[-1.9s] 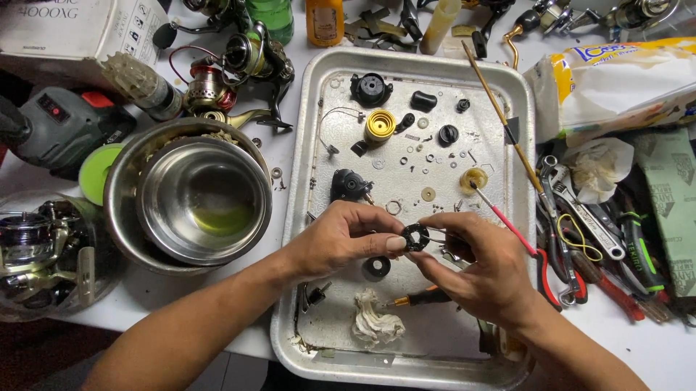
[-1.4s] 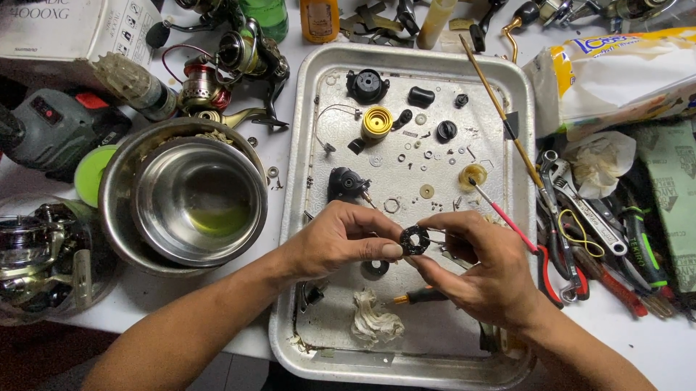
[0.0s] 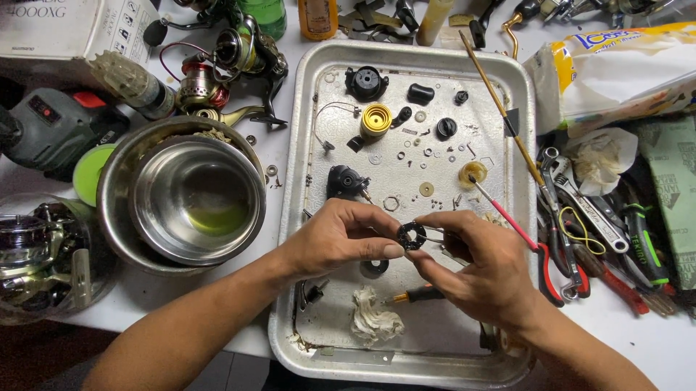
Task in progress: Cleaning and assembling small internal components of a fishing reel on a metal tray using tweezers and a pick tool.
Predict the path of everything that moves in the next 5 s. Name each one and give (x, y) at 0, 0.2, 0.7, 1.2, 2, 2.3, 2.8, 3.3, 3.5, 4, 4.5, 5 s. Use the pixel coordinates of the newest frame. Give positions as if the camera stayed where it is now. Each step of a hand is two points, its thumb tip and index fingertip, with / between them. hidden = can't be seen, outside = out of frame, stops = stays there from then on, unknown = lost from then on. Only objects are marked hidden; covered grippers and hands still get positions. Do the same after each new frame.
black roller clutch ring: (411, 236) (408, 230) (400, 210) (396, 203) (396, 205) (396, 206) (396, 205) (396, 206) (398, 209) (399, 213) (393, 203) (394, 205)
metal tweezers: (445, 236) (442, 234) (482, 186) (447, 200) (445, 211) (451, 203) (445, 198) (453, 200) (460, 203) (460, 202) (443, 215) (442, 216)
left hand: (396, 253)/(405, 241) (397, 245)/(399, 235) (393, 223)/(400, 217) (389, 214)/(393, 212) (390, 213)/(392, 207) (391, 214)/(393, 209) (391, 216)/(393, 208) (391, 218)/(395, 216) (390, 219)/(397, 220) (392, 221)/(396, 225) (386, 214)/(391, 216) (388, 214)/(392, 217)
right hand: (411, 252)/(424, 222) (410, 248)/(420, 219) (485, 188)/(482, 183) (440, 208)/(440, 188) (444, 214)/(435, 205) (450, 209)/(442, 199) (439, 204)/(437, 191) (449, 205)/(445, 192) (457, 214)/(455, 201) (458, 211)/(454, 200) (442, 224)/(435, 211) (442, 223)/(429, 210)

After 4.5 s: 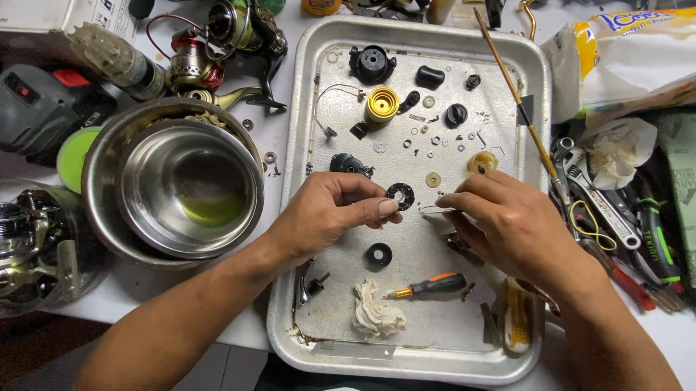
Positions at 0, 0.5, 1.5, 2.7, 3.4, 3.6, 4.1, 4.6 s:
right hand: (450, 218)/(443, 203) (449, 216)/(436, 203) (445, 214)/(437, 203) (450, 205)/(443, 192) stops

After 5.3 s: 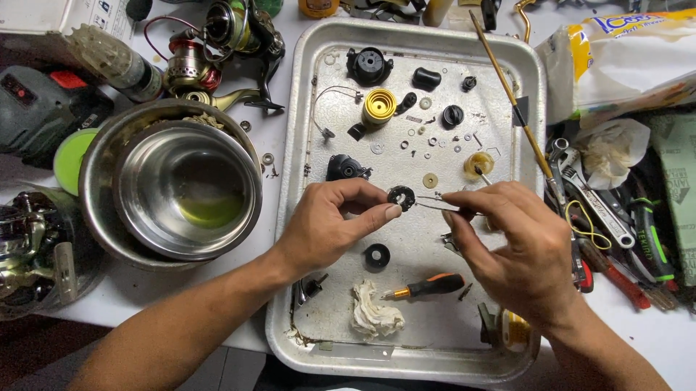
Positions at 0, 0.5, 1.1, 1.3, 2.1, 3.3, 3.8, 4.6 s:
black roller clutch ring: (401, 199) (399, 198) (400, 199) (399, 198) (400, 200) (403, 204) (405, 229) (405, 242)
metal tweezers: (448, 205) (442, 211) (442, 211) (440, 215) (438, 218) (450, 216) (453, 216) (448, 241)
left hand: (396, 212)/(393, 208) (395, 213)/(394, 209) (395, 213)/(394, 210) (395, 214)/(392, 210) (396, 213)/(392, 211) (395, 217)/(393, 213) (397, 235)/(395, 237) (400, 246)/(388, 250)
right hand: (446, 211)/(446, 199) (438, 212)/(437, 204) (440, 213)/(439, 204) (434, 215)/(434, 204) (432, 218)/(436, 213) (448, 218)/(447, 208) (456, 226)/(449, 211) (448, 246)/(443, 242)

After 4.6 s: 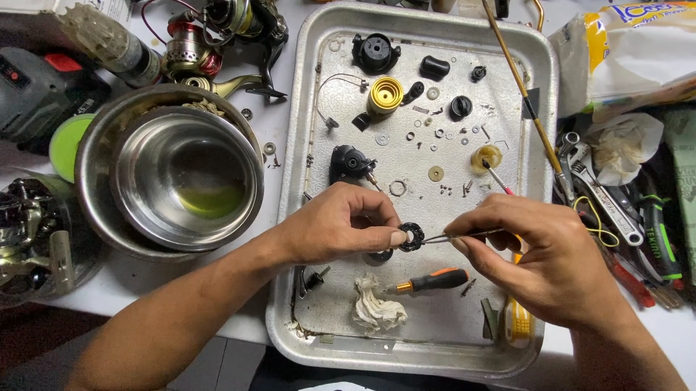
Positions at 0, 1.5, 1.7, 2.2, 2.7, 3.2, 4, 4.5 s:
black roller clutch ring: (410, 237) (410, 236) (410, 236) (413, 236) (413, 231) (410, 204) stops
metal tweezers: (455, 237) (454, 240) (454, 239) (461, 240) (465, 239) (464, 214) (463, 208) (463, 208)
left hand: (405, 241)/(392, 245) (408, 241)/(397, 245) (407, 241)/(396, 245) (406, 241)/(399, 241) (404, 238)/(402, 239) (399, 210)/(400, 214) stops
right hand: (455, 242)/(450, 238) (449, 248)/(444, 237) (450, 251)/(443, 235) (466, 247)/(460, 241) (468, 248)/(460, 236) (467, 224)/(467, 211) (465, 215)/(466, 205) (465, 215)/(466, 205)

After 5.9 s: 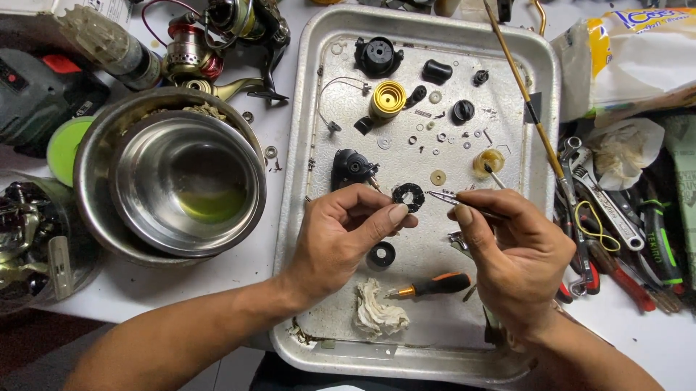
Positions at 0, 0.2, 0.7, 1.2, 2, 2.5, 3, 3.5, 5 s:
black roller clutch ring: (408, 198) (409, 198) (408, 196) (408, 196) (410, 200) (418, 218) (428, 252) (427, 239) (463, 207)
metal tweezers: (458, 202) (455, 202) (453, 201) (454, 200) (426, 243) (455, 250) stops
left hand: (404, 214)/(404, 215) (403, 214)/(404, 215) (403, 212)/(402, 212) (403, 211)/(403, 212) (404, 204)/(401, 207) (413, 224)/(410, 223) (413, 259)/(415, 253) (414, 247)/(419, 242) (433, 277)/(454, 204)
right hand: (462, 209)/(463, 198) (457, 209)/(458, 198) (456, 207)/(457, 198) (455, 209)/(456, 196) (423, 250)/(417, 237) (442, 242)/(442, 198) (431, 268)/(430, 229) (435, 252)/(432, 212) (459, 223)/(466, 189)

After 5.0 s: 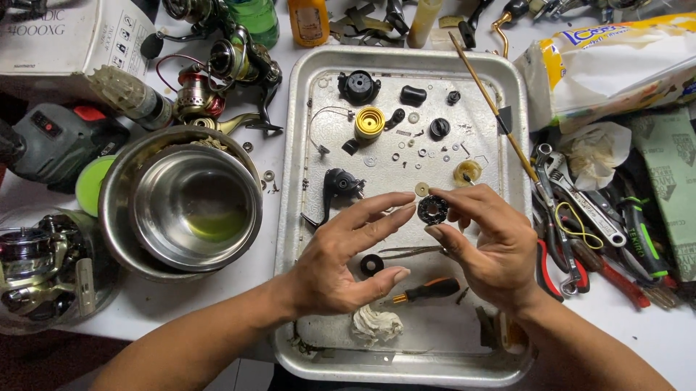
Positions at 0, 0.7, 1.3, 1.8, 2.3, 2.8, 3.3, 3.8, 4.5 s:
black roller clutch ring: (433, 210) (426, 213) (411, 240) stops
left hand: (406, 272)/(418, 205) (407, 270)/(409, 192) (401, 259)/(400, 213) (403, 264)/(405, 218) (401, 255)/(404, 219) stops
right hand: (431, 224)/(434, 193) (425, 227)/(430, 196) (411, 254)/(413, 221) (412, 260)/(412, 229) (418, 260)/(410, 226) (415, 255)/(410, 227) (409, 260)/(410, 225) stops

